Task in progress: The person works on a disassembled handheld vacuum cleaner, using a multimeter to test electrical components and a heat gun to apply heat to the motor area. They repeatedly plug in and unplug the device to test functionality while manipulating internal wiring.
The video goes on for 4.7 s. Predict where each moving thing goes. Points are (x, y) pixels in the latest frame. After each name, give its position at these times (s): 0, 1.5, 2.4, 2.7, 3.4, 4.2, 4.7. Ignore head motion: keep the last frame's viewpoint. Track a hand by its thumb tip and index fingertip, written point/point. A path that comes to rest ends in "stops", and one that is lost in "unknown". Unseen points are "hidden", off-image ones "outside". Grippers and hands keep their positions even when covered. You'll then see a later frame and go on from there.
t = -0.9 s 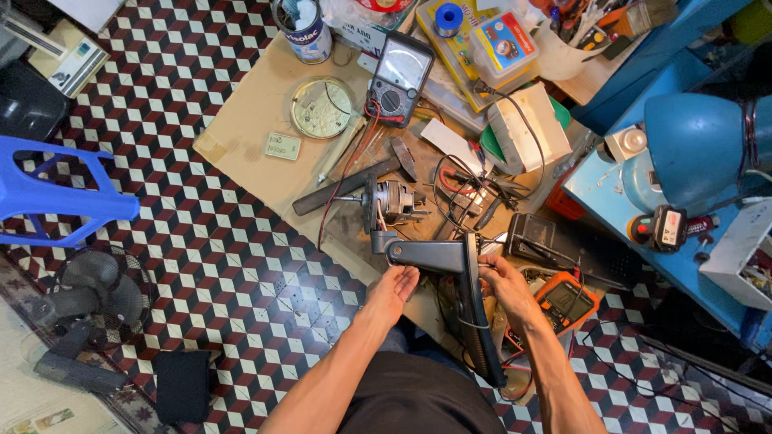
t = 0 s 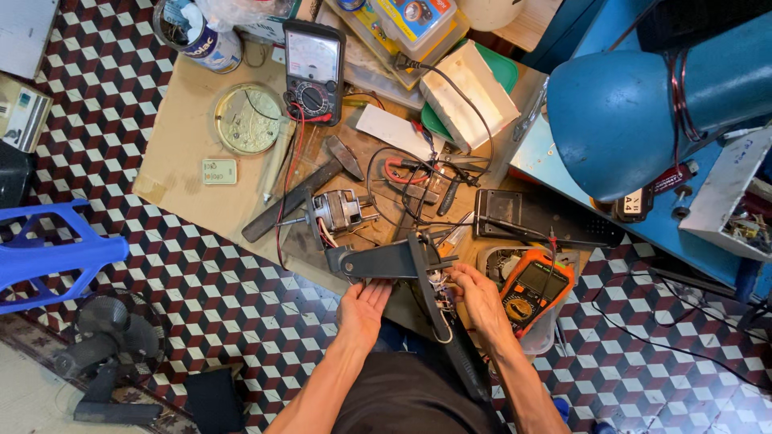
black plastic fan stand with motor: (404, 260) (399, 261) (423, 234) stops
thin beige wire bundle: (442, 289) (450, 239) (468, 232) (472, 231) (475, 231) (471, 213) (471, 214)
left hand: (359, 283)/(373, 274) (370, 269)/(376, 265) (381, 260)/(388, 259) (379, 260)/(384, 259) (383, 265)/(389, 262) (387, 262)/(392, 260) (381, 267)/(392, 258)
right hand: (455, 275)/(443, 272) (461, 245)/(459, 247) (473, 236)/(481, 236) (488, 229)/(483, 225) (495, 228)/(487, 227) (476, 222)/(477, 228) (474, 225)/(464, 221)

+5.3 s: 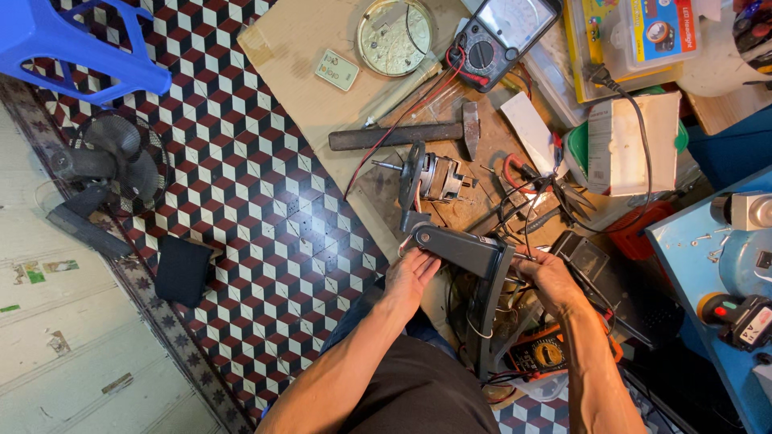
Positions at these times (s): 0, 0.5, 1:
black plastic fan stand with motor: (479, 257) (480, 256) (464, 249)
thin beige wire bundle: (522, 256) (402, 245) (403, 243)
left hand: (414, 248)/(424, 247) (391, 247)/(384, 245) (421, 247)/(424, 247)
right hand: (516, 263)/(508, 254) (528, 271)/(549, 246) (458, 271)/(468, 236)

